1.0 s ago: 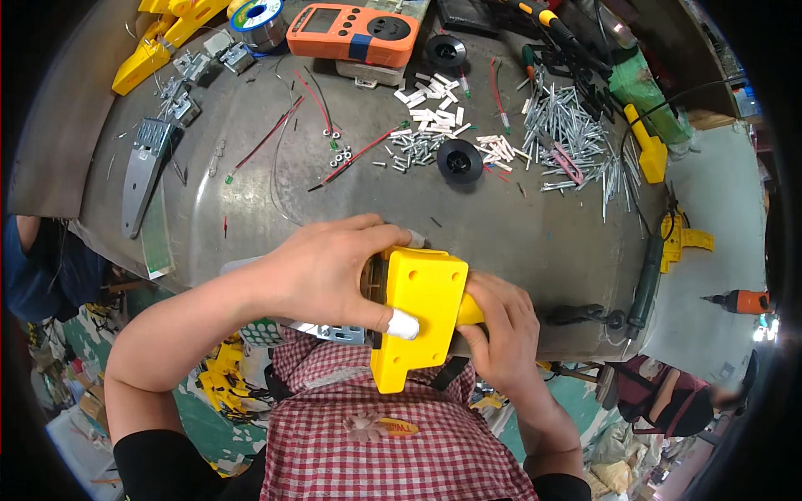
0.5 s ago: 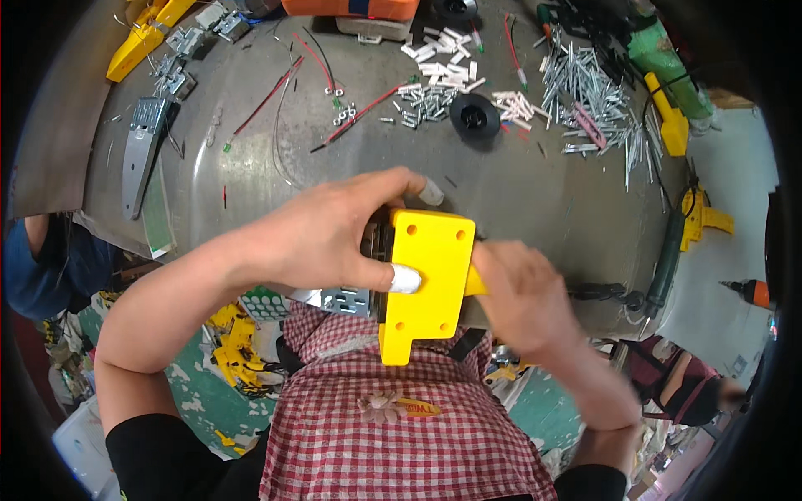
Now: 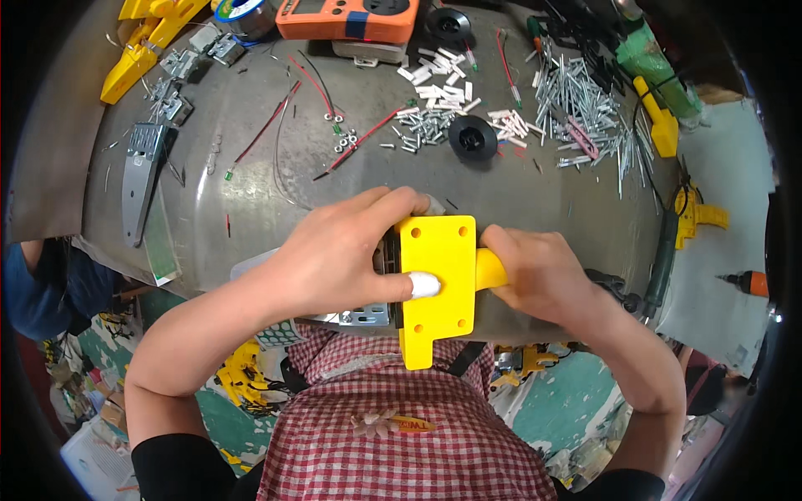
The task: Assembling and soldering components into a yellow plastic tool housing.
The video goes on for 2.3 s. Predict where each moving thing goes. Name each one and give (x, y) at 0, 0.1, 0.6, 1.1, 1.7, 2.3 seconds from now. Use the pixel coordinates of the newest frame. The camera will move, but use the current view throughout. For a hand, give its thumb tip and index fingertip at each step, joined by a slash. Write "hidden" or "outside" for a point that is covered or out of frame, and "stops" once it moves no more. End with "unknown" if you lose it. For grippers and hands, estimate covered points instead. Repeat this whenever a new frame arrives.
small black plastic spool: (472, 138) (472, 138) (492, 115) (511, 131) stops
small silver screw: hidden hidden hidden (467, 195) (465, 207) (463, 221)
left hand: (422, 287)/(423, 213) (424, 289)/(421, 214) (398, 186)/(404, 165) (404, 218)/(413, 185) (390, 246)/(413, 221) (401, 146)/(414, 135)
right hand: (493, 282)/(499, 251) (494, 272)/(499, 242) (449, 149)/(437, 136) (478, 201)/(476, 194) (464, 215)/(469, 200) (442, 333)/(429, 316)

